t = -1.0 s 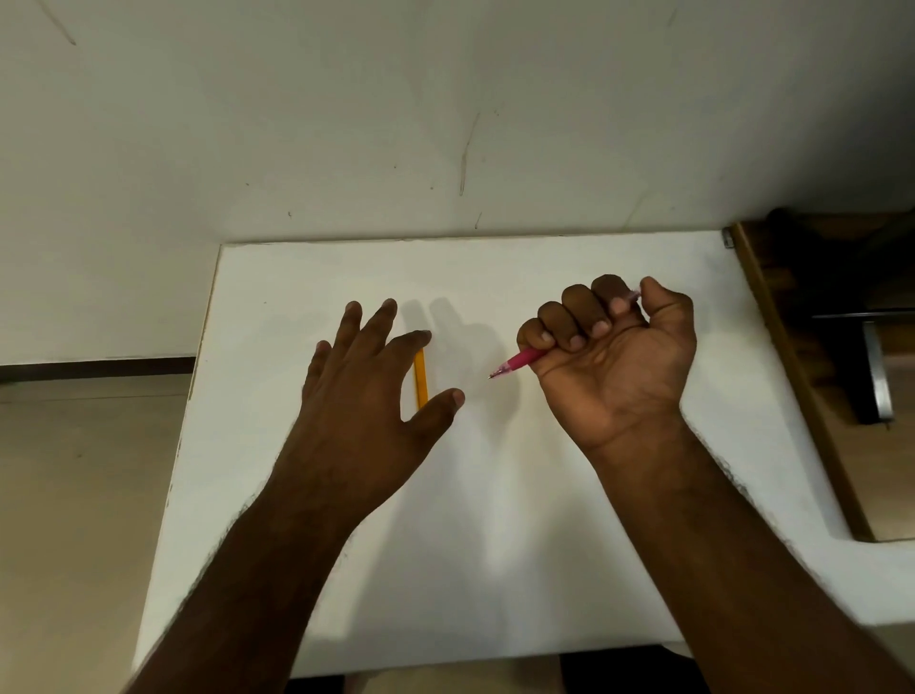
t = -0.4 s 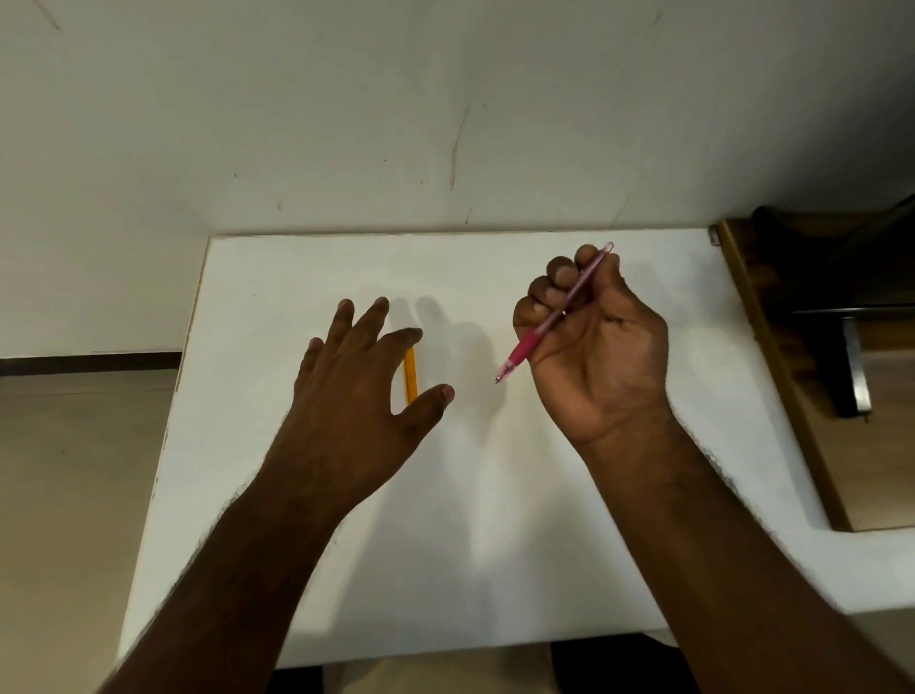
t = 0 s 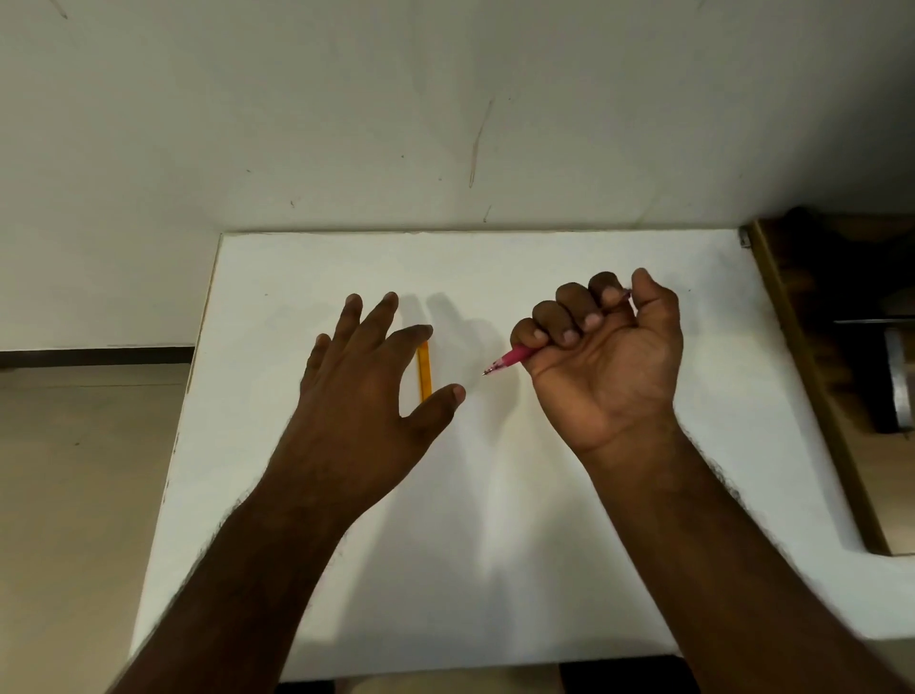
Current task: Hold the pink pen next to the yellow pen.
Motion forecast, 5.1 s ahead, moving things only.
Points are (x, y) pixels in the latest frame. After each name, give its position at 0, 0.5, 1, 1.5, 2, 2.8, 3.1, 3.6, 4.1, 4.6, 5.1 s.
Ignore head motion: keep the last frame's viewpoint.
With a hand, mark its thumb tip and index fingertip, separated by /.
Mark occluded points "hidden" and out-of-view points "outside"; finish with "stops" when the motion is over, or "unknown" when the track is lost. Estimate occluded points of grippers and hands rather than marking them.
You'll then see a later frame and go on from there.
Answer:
left hand: (459, 386)/(430, 323) (459, 390)/(431, 328) (456, 387)/(428, 327) (453, 386)/(425, 325) (448, 366)/(406, 297) (449, 363)/(401, 290) (449, 368)/(402, 293) (453, 370)/(405, 296) (452, 374)/(407, 303) (461, 377)/(410, 306) (464, 378)/(413, 309)

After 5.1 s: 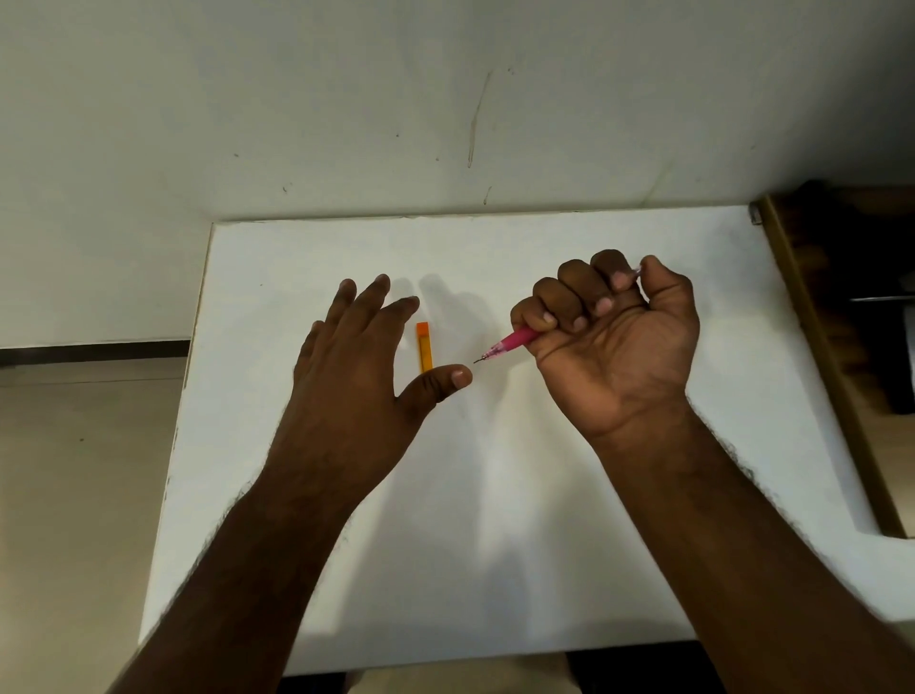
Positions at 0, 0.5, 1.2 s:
pink mechanical pencil: (562, 313) (547, 299) (493, 372)
left hand: (467, 365)/(412, 296) (442, 375)/(419, 311) (432, 369)/(420, 315)
right hand: (628, 263)/(614, 291) (555, 270)/(537, 245) (469, 341)/(497, 338)

